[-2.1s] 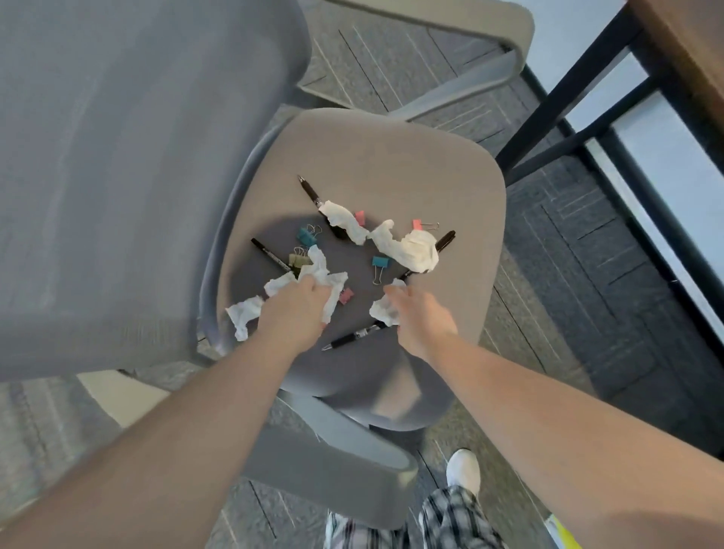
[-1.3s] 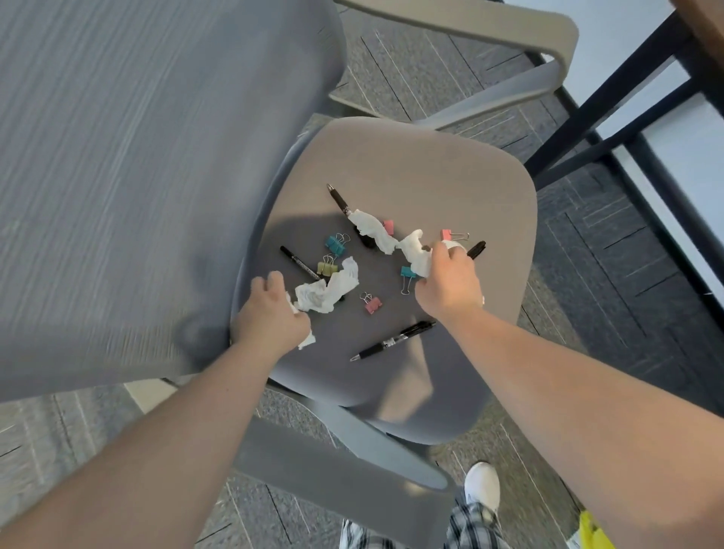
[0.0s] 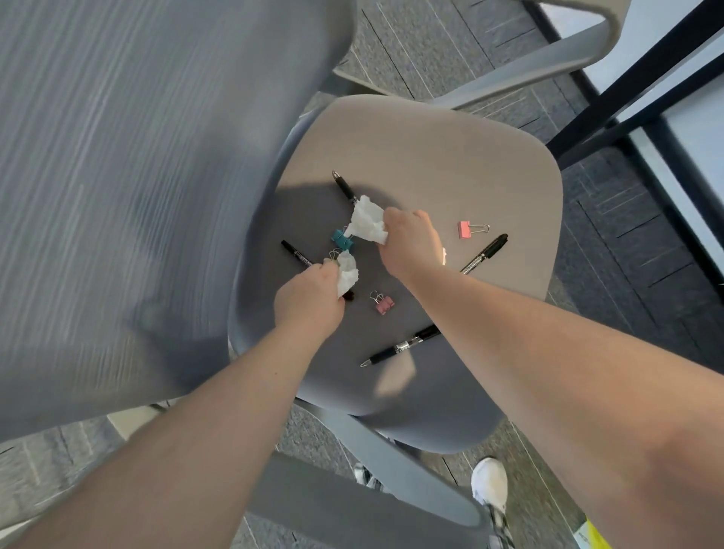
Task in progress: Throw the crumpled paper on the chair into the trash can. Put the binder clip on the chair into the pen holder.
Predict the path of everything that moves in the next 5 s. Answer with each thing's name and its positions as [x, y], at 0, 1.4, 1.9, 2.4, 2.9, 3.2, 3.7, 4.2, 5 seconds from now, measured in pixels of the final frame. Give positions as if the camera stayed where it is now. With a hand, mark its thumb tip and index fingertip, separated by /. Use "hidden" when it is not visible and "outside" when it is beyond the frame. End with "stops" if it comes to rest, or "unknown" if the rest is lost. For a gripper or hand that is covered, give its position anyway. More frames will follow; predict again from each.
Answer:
crumpled white paper: [346, 273] outside outside outside outside hidden hidden hidden hidden
crumpled white paper: [366, 221] outside outside outside outside hidden hidden hidden hidden
left hand: [333, 287]/[327, 277] outside outside outside outside outside outside [694, 472]/[660, 417] [428, 349]/[415, 315]
right hand: [396, 236]/[388, 231] outside outside outside outside outside outside [709, 500]/[713, 469] [498, 311]/[480, 281]

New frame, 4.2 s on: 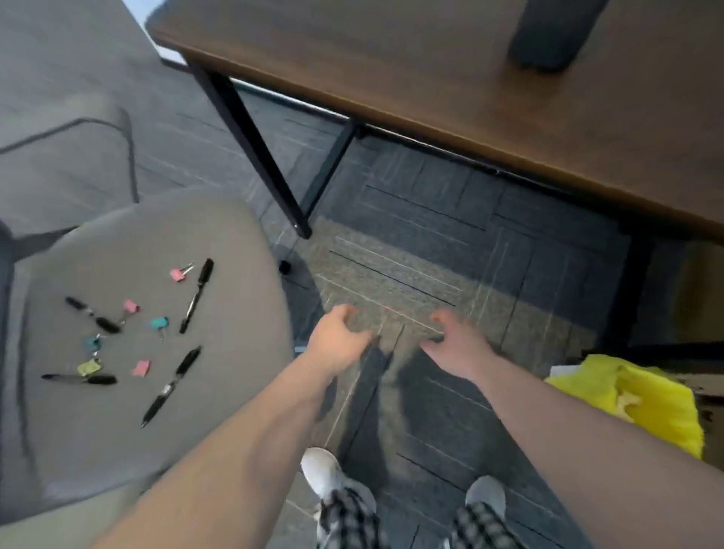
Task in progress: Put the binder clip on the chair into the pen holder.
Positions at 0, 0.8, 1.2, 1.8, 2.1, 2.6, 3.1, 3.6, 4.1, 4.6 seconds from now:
teal binder clip: [94, 343] [94, 343] [94, 343] [94, 343] [94, 343] [94, 343] [94, 343] [94, 343] [94, 339] [110, 341]
left hand: [374, 331]/[354, 309] [174, 380]/[160, 362] [171, 382]/[168, 366] [152, 364]/[134, 345] [162, 369]/[146, 360] [95, 365]/[100, 363] [90, 355]/[60, 356] [77, 360]/[69, 358] [75, 341]/[69, 336] [96, 346]/[84, 341]
right hand: [423, 341]/[431, 316] [206, 316]/[192, 304] [203, 314]/[184, 307] [183, 291]/[161, 274] [186, 292]/[173, 289] [136, 308]/[128, 307] [142, 311]/[132, 309] [149, 325]/[150, 315] [148, 342]/[151, 323] [122, 309]/[119, 298]

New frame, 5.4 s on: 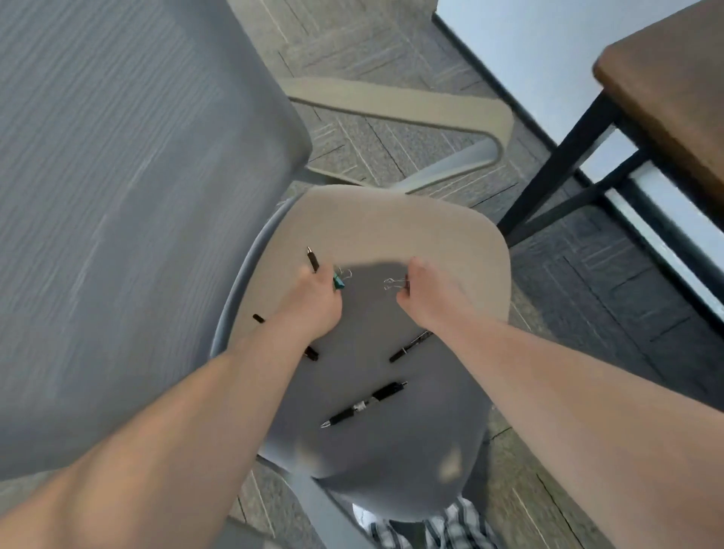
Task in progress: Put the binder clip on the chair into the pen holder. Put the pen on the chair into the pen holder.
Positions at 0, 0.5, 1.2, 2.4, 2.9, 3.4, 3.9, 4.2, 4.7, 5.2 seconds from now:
pink binder clip: [402, 283] [650, 232] hidden hidden hidden hidden hidden hidden hidden hidden
teal binder clip: [338, 281] [583, 197] outside outside hidden hidden hidden hidden hidden hidden
black click pen: [362, 405] [362, 405] [362, 405] [362, 405] [362, 405] [362, 405] [362, 405] [386, 392] [299, 312] [289, 314]
black capped pen: [412, 345] [412, 345] [412, 345] [412, 345] [412, 345] [412, 345] [412, 345] [425, 343] [363, 302] [317, 279]
left hand: [333, 287]/[329, 271] [575, 204]/[564, 176] outside outside outside [583, 228]/[577, 181] [376, 397]/[364, 369] [370, 404]/[365, 385] [302, 336]/[292, 325] [289, 339]/[273, 323]
right hand: [410, 287]/[413, 279] [657, 239]/[663, 240] unknown

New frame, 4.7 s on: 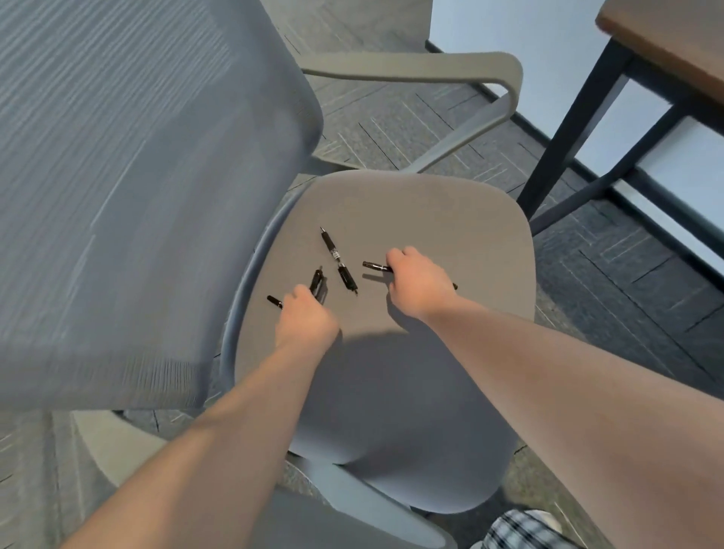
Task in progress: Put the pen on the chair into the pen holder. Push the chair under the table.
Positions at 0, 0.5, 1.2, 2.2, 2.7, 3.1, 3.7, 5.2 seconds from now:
black click pen: [316, 283] [303, 290] [365, 209] hidden hidden hidden outside hidden
black capped pen: [382, 268] [338, 255] [414, 223] hidden outside outside outside hidden
black capped pen: [276, 302] [298, 318] hidden hidden hidden hidden hidden hidden
black click pen: [338, 260] [331, 245] [409, 217] hidden hidden hidden outside hidden
left hand: [319, 309]/[308, 300] [305, 318]/[288, 304] [354, 234]/[349, 237] unknown
right hand: [398, 277]/[393, 270] [333, 266]/[347, 255] [431, 237]/[429, 232] unknown

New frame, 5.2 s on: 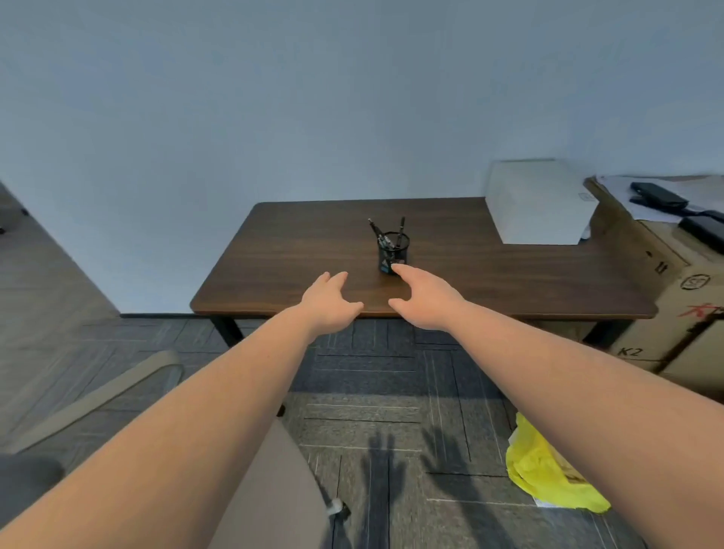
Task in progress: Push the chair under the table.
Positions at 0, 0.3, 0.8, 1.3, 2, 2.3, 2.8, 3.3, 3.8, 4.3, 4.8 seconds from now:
gray office chair: [266, 498] [266, 498] [266, 498] [266, 498] outside outside outside [183, 523] [279, 479] [337, 445] [367, 419]
left hand: [361, 299]/[342, 268] [289, 396]/[266, 351] outside outside outside outside outside outside outside [217, 511]/[173, 471] [270, 464]/[238, 414]
right hand: [389, 297]/[393, 260] [350, 398]/[353, 342] outside/[1, 539] unknown

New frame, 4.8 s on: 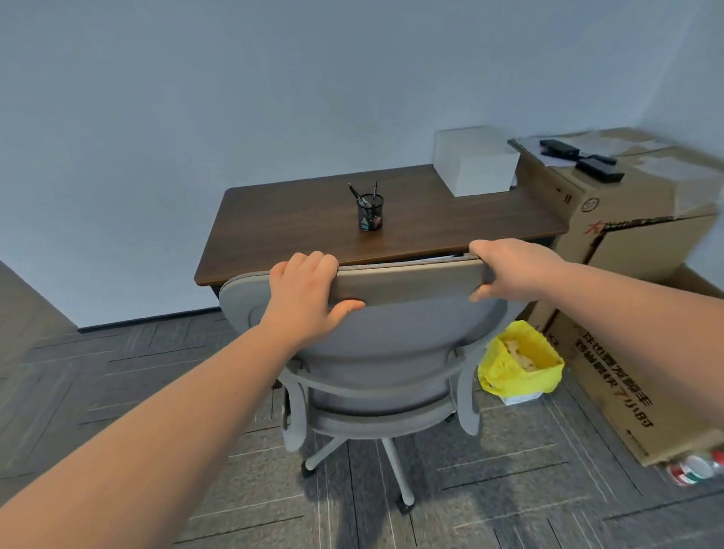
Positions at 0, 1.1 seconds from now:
gray office chair: [373, 345] [430, 330]
left hand: [363, 298]/[331, 278] [399, 279]/[369, 259]
right hand: [467, 297]/[479, 270] [497, 269]/[509, 238]

